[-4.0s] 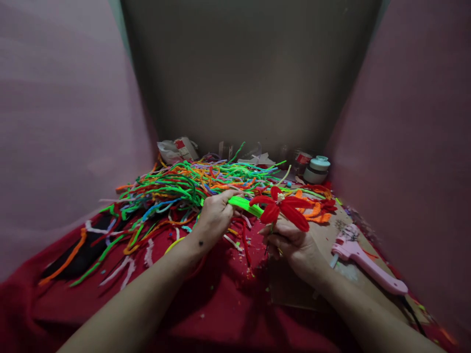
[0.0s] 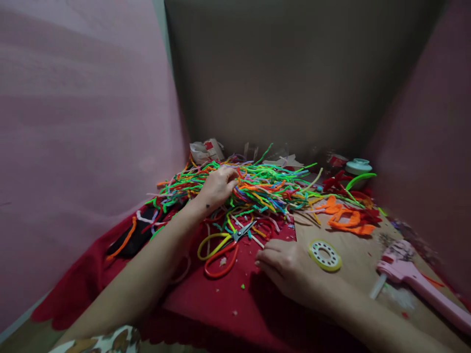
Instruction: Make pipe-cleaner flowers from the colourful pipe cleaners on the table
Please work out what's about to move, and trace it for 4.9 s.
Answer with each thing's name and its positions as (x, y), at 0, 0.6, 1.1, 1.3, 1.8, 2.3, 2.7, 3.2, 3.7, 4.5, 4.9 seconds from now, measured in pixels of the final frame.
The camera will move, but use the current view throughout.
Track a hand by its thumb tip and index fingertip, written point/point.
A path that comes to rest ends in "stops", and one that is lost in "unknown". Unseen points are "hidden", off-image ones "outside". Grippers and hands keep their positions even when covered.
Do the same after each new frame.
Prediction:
pile of colourful pipe cleaners: (239, 188) (239, 188) (236, 184) (239, 184) (238, 183) (233, 186) (232, 183) (225, 189) (233, 188) (222, 173) (221, 172)
left hand: (236, 183)/(240, 180) (228, 194)/(234, 193) (227, 187)/(234, 180) (224, 187)/(235, 174) (237, 193)/(242, 191) (236, 208)/(247, 207) (230, 201)/(244, 190) (199, 172)/(207, 167) (178, 164)/(185, 162) (222, 212)/(233, 214) (222, 203)/(234, 188)
right hand: (260, 262)/(259, 269) (262, 268)/(257, 275) (263, 270)/(261, 273) (265, 268)/(262, 274) (265, 268)/(263, 274) (267, 262)/(263, 267) (266, 262)/(262, 269) (235, 225)/(230, 229) (239, 215)/(230, 215) (242, 190)/(231, 186) (242, 187)/(235, 187)

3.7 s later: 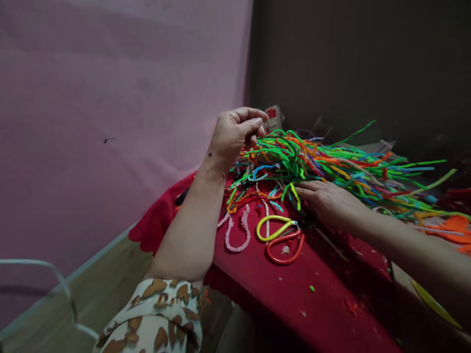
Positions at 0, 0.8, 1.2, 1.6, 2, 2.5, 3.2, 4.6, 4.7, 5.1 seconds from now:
pile of colourful pipe cleaners: (313, 167) (297, 145) (295, 143) (293, 144) (295, 145) (293, 147) (302, 157) (296, 152) stops
left hand: (260, 121)/(268, 120) (297, 192)/(311, 199) (285, 182)/(302, 167) (289, 182)/(307, 169) (290, 184)/(305, 173) (290, 185)/(302, 174) (288, 156)/(296, 157) outside outside outside
right hand: (306, 200)/(292, 197) (317, 171)/(301, 164) (320, 168)/(308, 166) (326, 181)/(317, 186) (350, 189)/(348, 193) (352, 190)/(349, 194) (399, 206)/(409, 222) outside outside outside

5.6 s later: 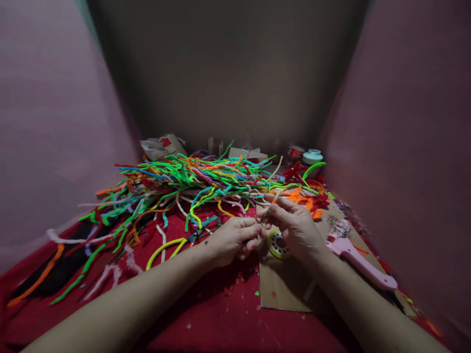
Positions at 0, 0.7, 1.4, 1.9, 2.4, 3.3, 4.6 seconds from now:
thin flower stem with pale stamens: (272, 203) (263, 199) (251, 203) (255, 202) (255, 203) (261, 210) (264, 214)
orange pipe-cleaner petal: hidden hidden hidden hidden (295, 219) (264, 225) (285, 225)
left hand: (266, 227)/(266, 239) (264, 208)/(270, 217) (254, 212)/(256, 218) (256, 214)/(254, 224) (259, 217)/(255, 226) (269, 231)/(263, 243) (271, 234)/(262, 239)
right hand: (271, 205)/(265, 197) (281, 202)/(275, 194) (274, 232)/(266, 231) (292, 216)/(286, 214) (307, 212)/(299, 214) (274, 241)/(276, 236) (350, 254)/(351, 240)

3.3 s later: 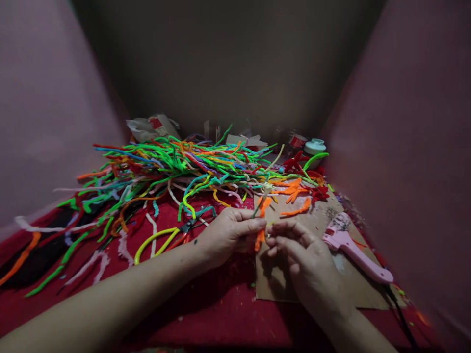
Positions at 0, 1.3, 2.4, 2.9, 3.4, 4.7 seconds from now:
pink hot glue gun: (349, 246) (342, 240) (301, 212) (294, 214) (294, 216) (298, 230)
thin flower stem with pale stamens: (261, 202) (263, 206) (231, 176) (234, 180) stops
orange pipe-cleaner petal: (263, 218) (286, 218) (247, 182) (250, 186) stops
left hand: (268, 224)/(261, 237) (270, 228)/(260, 232) (239, 189)/(236, 196) (245, 195)/(242, 199) (245, 196)/(242, 201) (245, 196)/(238, 204)
right hand: (274, 235)/(275, 230) (347, 247)/(348, 233) (288, 223)/(281, 218) (282, 229)/(279, 230) (282, 226)/(275, 215) (287, 243)/(283, 235)

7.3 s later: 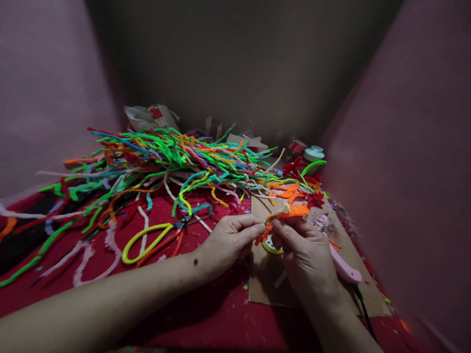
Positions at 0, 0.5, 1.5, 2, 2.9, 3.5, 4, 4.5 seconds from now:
pink hot glue gun: (343, 266) (343, 266) (343, 266) (343, 266) (343, 266) (319, 240) (336, 249) (345, 235)
thin flower stem with pale stamens: (275, 215) (277, 218) (276, 220) (258, 197) (260, 198) (252, 191) stops
orange pipe-cleaner petal: (294, 211) (295, 211) (294, 212) (271, 188) (275, 189) (269, 180) (267, 180) (262, 179)
orange pipe-cleaner petal: (298, 213) (298, 213) (298, 213) (298, 213) (282, 212) (282, 203) (280, 200) (277, 197)
left hand: (268, 227)/(263, 243) (271, 234)/(260, 249) (273, 234)/(264, 246) (258, 209)/(254, 217) (259, 208)/(259, 217) (253, 200)/(250, 212) (252, 201)/(249, 211) (248, 198)/(247, 208)
right hand: (274, 221)/(274, 220) (271, 226)/(271, 223) (269, 231)/(272, 229) (307, 202)/(300, 204) (284, 216)/(284, 208) (324, 245)/(330, 228) (336, 260)/(334, 239) (333, 254)/(317, 234)

